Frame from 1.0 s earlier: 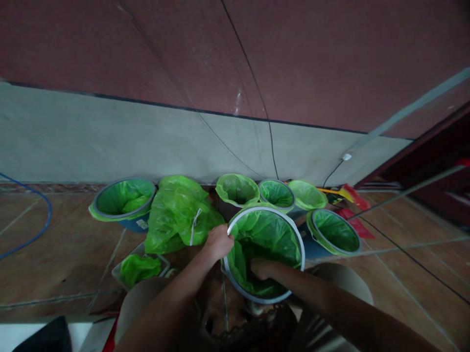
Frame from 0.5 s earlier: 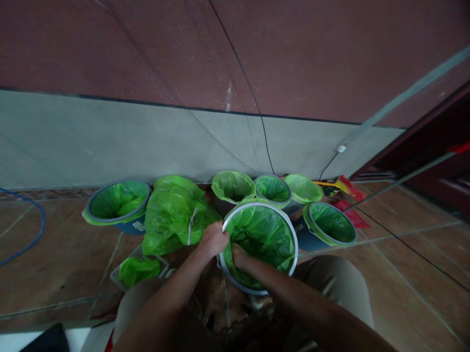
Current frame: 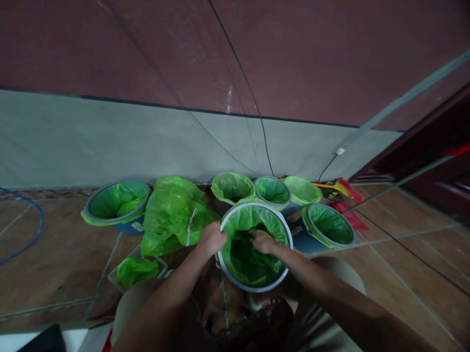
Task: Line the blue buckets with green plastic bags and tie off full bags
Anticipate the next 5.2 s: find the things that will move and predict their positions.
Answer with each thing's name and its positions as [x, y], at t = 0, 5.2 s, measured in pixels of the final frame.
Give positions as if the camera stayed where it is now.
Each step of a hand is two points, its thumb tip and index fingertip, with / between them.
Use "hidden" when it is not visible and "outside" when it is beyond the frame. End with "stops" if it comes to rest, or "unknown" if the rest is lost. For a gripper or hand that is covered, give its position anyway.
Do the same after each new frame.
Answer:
blue bucket with light grey rim: [255, 247] [242, 244]
green plastic bin liner: [255, 244] [240, 240]
left hand: [222, 233]/[223, 232] [262, 248]/[261, 250]

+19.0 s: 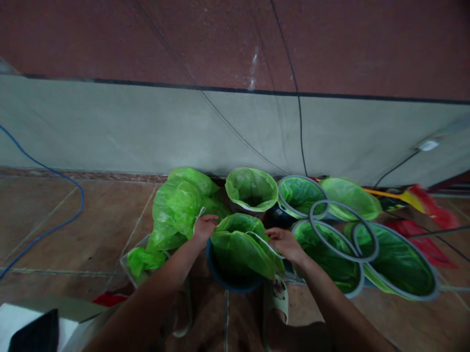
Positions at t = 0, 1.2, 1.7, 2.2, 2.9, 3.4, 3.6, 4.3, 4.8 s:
green drawstring plastic bag: [244, 246] [247, 243] [247, 244] [240, 236] [238, 235] [239, 235] [238, 235] [236, 238] [239, 241]
left hand: [214, 226]/[217, 219] [202, 215]/[204, 213] [218, 229]/[212, 222] [269, 270]/[266, 268] [259, 260]/[262, 257] [259, 253]/[265, 258] [257, 247]/[261, 253] [256, 258]/[260, 265] [219, 221]/[222, 216]

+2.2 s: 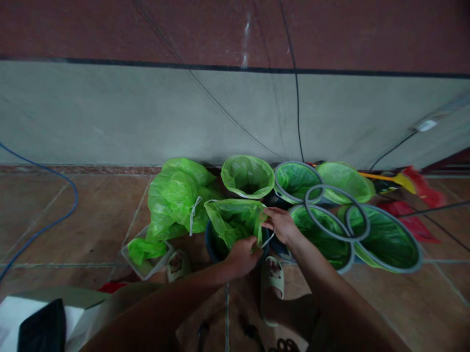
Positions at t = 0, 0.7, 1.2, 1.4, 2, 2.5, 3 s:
left hand: [264, 253]/[262, 251] [255, 244]/[258, 242] [255, 238]/[260, 243] [252, 232]/[256, 237] [252, 242]/[256, 249] [215, 210]/[218, 205] [215, 201]/[217, 202]
right hand: [262, 207]/[264, 210] [257, 214]/[252, 217] [250, 228]/[256, 239] [254, 227]/[257, 233] [251, 237]/[245, 235] [252, 228]/[249, 225] [265, 212]/[262, 204]

